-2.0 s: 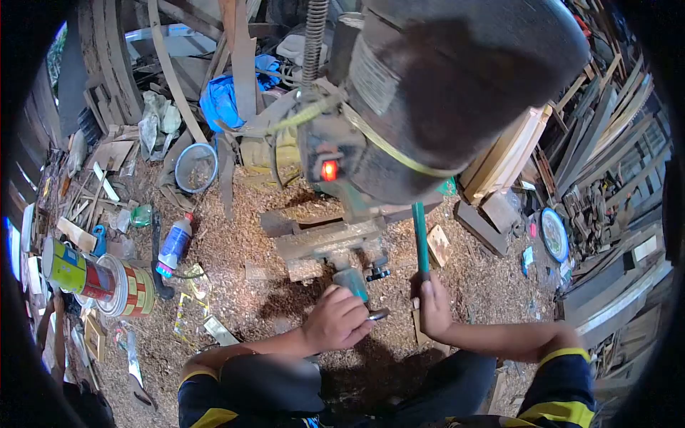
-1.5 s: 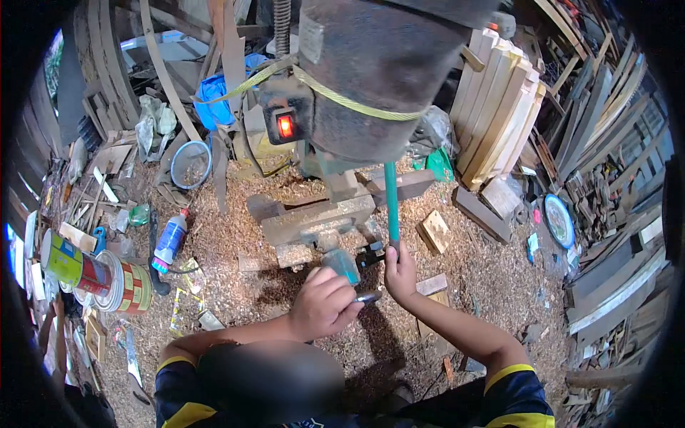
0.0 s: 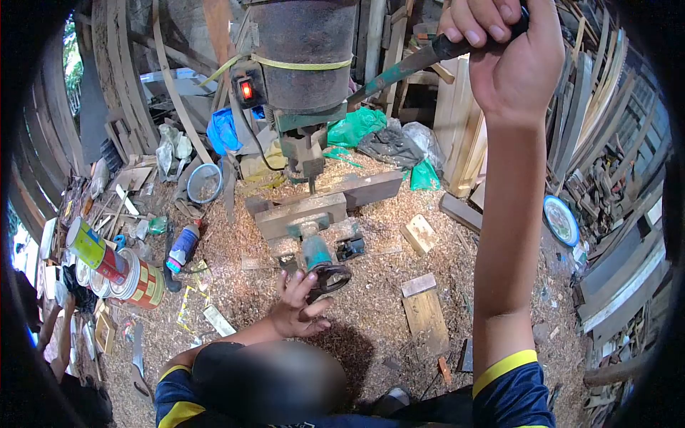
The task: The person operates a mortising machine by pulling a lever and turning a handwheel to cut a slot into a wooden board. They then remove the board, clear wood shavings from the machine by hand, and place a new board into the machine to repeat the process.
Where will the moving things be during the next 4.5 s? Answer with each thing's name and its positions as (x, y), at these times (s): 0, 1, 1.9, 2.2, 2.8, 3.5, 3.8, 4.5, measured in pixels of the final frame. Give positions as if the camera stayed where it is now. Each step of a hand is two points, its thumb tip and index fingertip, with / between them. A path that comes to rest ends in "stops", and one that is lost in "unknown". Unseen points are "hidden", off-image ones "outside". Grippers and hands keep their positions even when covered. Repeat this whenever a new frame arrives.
green machine lever with black grip: (415, 62) (394, 170) (380, 194) (364, 204) (357, 188) (359, 192) (395, 193) (485, 92)
left hand: (330, 324)/(330, 302) (327, 273)/(321, 270) (325, 275)/(315, 275) (324, 279)/(315, 275) (318, 294)/(316, 275) (318, 279)/(312, 275) (320, 277)/(313, 274) (304, 296)/(292, 273)
right hand: outside/(519, 18) (532, 286)/(461, 293) (382, 252)/(393, 254) (374, 243)/(379, 228) (365, 239)/(367, 232) (362, 245)/(371, 235) (400, 249)/(422, 213) (555, 43)/(518, 94)

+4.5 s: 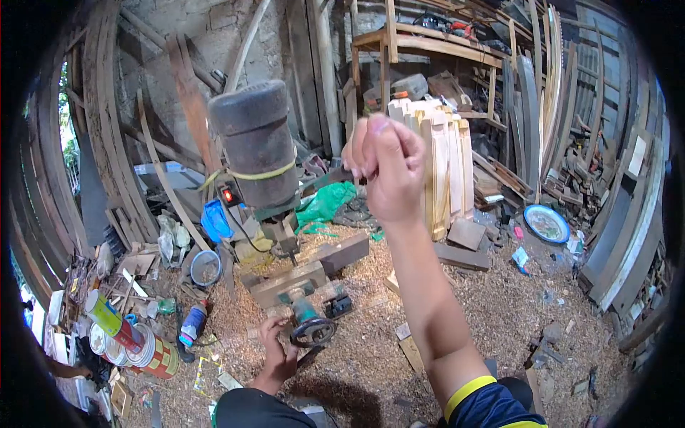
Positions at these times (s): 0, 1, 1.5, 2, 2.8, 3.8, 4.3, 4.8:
green machine lever with black grip: (336, 174) (321, 174) (322, 171) (321, 183) (339, 236) (340, 242) (340, 261) (331, 254)
left hand: (298, 344)/(284, 326) (307, 358)/(294, 337) (308, 370)/(296, 346) (300, 328)/(288, 312) (308, 329)/(303, 328) (308, 329)/(306, 328) (305, 332)/(305, 330) (300, 339)/(301, 335)
right hand: (376, 117)/(366, 162) (368, 75)/(367, 130) (371, 70)/(366, 125) (384, 99)/(372, 153) (460, 314)/(401, 324) (347, 284)/(367, 301) (366, 293)/(363, 296) (353, 292)/(353, 292)

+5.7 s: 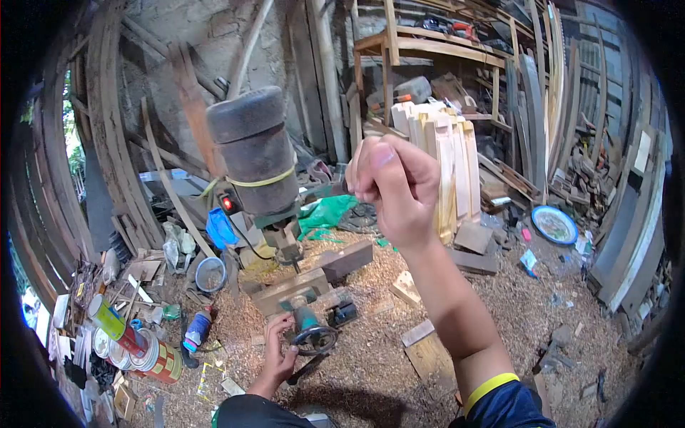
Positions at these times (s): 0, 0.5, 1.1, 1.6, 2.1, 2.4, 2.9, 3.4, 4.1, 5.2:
green machine lever with black grip: (330, 189) (318, 168) (315, 171) (312, 166) (327, 233) (312, 243) (349, 247) (344, 260) (345, 275) (339, 215)
left hand: (297, 345)/(290, 323) (285, 354)/(274, 330) (293, 367)/(281, 343) (307, 338)/(304, 323) (308, 330)/(309, 329) (308, 334)/(307, 331) (302, 340)/(307, 336) (293, 341)/(303, 336) (297, 351)/(309, 337) (306, 350)/(301, 336)
right hand: (374, 146)/(360, 182) (349, 58)/(340, 108) (356, 56)/(335, 103) (328, 58)/(297, 95) (455, 297)/(384, 306) (399, 229)/(339, 295) (355, 283)/(363, 285) (348, 295)/(360, 307) (357, 297)/(355, 294) (376, 257)/(391, 260)

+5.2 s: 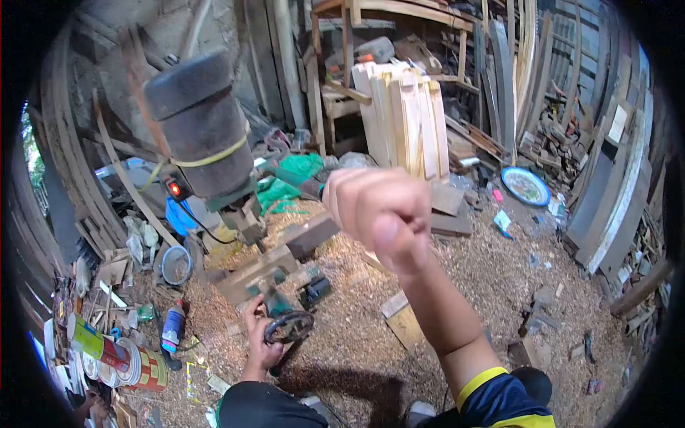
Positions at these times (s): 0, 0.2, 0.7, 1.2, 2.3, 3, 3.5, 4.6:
green machine lever with black grip: (300, 183) (287, 161) (293, 140) (288, 123) (301, 216) (328, 218) (326, 247) (308, 226)
black metal handwheel: (289, 327) (289, 327) (289, 327) (289, 327) (282, 324) (275, 323) (275, 321) (286, 326)
left hand: (283, 340)/(276, 324) (262, 338)/(251, 319) (249, 338)/(254, 336) (272, 348)/(271, 339) (260, 321)/(278, 311) (259, 333)/(278, 323) (255, 337)/(278, 323) (275, 325)/(279, 316)
right hand: (355, 235)/(372, 236) (334, 104)/(352, 165) (320, 34)/(320, 103) outside/(320, 52) (450, 275)/(388, 301) (309, 224)/(335, 256) (337, 272)/(337, 274) (326, 306)/(328, 304)

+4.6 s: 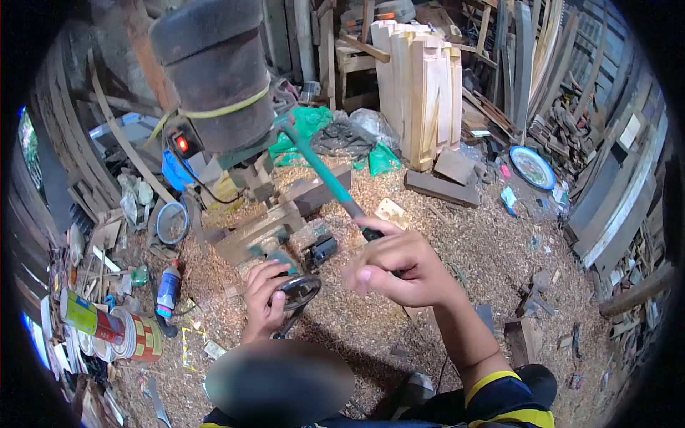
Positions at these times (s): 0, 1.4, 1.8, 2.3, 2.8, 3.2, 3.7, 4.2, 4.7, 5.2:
green machine lever with black grip: (330, 180) (266, 39) (266, 39) (266, 39) (266, 39) (266, 39) (266, 39) outside outside outside
left hand: (285, 291)/(288, 280) (290, 327)/(279, 317) (297, 321)/(279, 303) (299, 316)/(284, 299) (235, 305)/(244, 302) (247, 309)/(263, 298) (311, 271)/(299, 276) (318, 266)/(298, 273) (306, 269)/(295, 273) (302, 261)/(294, 263)
right hand: (358, 274)/(360, 271) (331, 236)/(321, 208) (338, 258)/(331, 246) (335, 270)/(329, 260) (336, 257)/(329, 248) (330, 249)/(323, 242) (321, 142)/(312, 140) outside outside unknown

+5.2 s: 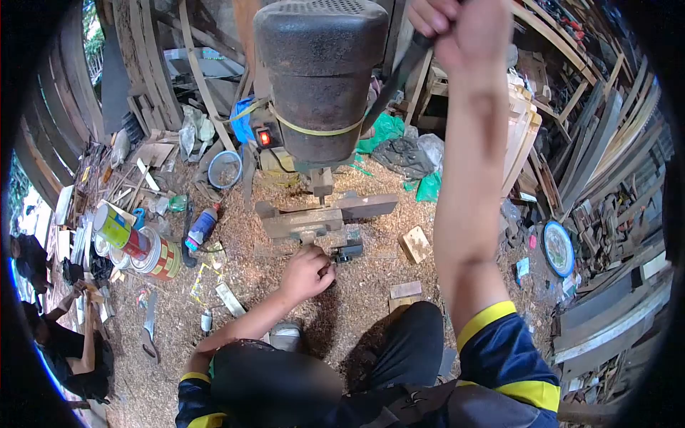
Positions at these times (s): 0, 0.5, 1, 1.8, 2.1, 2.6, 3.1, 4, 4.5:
green machine lever with black grip: (398, 77) (391, 185) (385, 221) (381, 231) (365, 215) (362, 203) (371, 224) (425, 163) (418, 132)
black metal handwheel: (321, 272) (318, 283) (313, 284) (313, 276) (319, 279) (320, 281) (320, 276) stops
left hand: (332, 268)/(326, 266) (317, 272)/(313, 266) (317, 272)/(315, 272) (323, 274)/(317, 274) (321, 274)/(315, 276) (320, 276)/(313, 278) (319, 276)/(314, 275) (318, 274)/(315, 273) (309, 282)/(305, 266)
right hand: outside (491, 267)/(456, 258) (417, 335)/(404, 313) (379, 269)/(390, 256) (362, 263)/(370, 263) (362, 247)/(365, 239) (371, 272)/(381, 256) (519, 55)/(471, 82) (490, 165)/(455, 127)

